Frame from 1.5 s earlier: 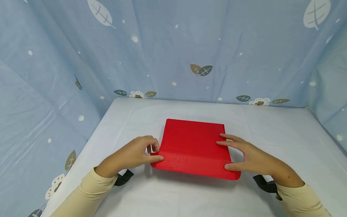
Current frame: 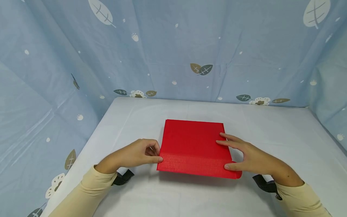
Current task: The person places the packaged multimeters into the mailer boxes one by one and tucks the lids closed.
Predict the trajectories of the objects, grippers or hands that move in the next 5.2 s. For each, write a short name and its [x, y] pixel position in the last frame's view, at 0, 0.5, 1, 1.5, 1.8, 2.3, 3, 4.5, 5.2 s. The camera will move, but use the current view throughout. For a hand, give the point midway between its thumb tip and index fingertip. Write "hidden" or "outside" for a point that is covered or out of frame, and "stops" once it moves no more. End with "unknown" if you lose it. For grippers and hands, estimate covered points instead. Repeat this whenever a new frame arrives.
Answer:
red mailer box: [195, 148] [195, 148] [195, 148] [195, 143] stops
left hand: [158, 161] [158, 161] [157, 162] [158, 150] [158, 150] [157, 149] [159, 145] [164, 151] [164, 151]
right hand: [220, 155] [220, 156] [220, 155] [218, 152] [219, 152] [219, 152] [219, 152] [224, 148] [226, 159]

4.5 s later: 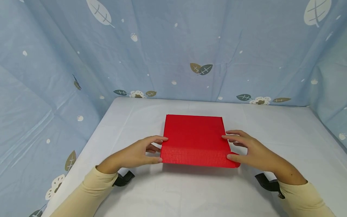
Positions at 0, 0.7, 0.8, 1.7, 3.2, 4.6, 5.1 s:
right hand: [224, 149] [227, 159] [226, 159] [231, 159] [229, 158] [224, 148] [222, 149]

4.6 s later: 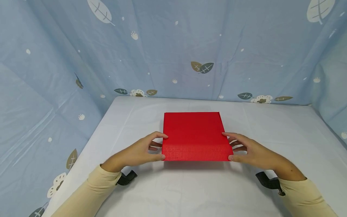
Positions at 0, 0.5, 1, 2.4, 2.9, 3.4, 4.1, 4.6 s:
right hand: [225, 147] [223, 148] [221, 148] [219, 150] stops

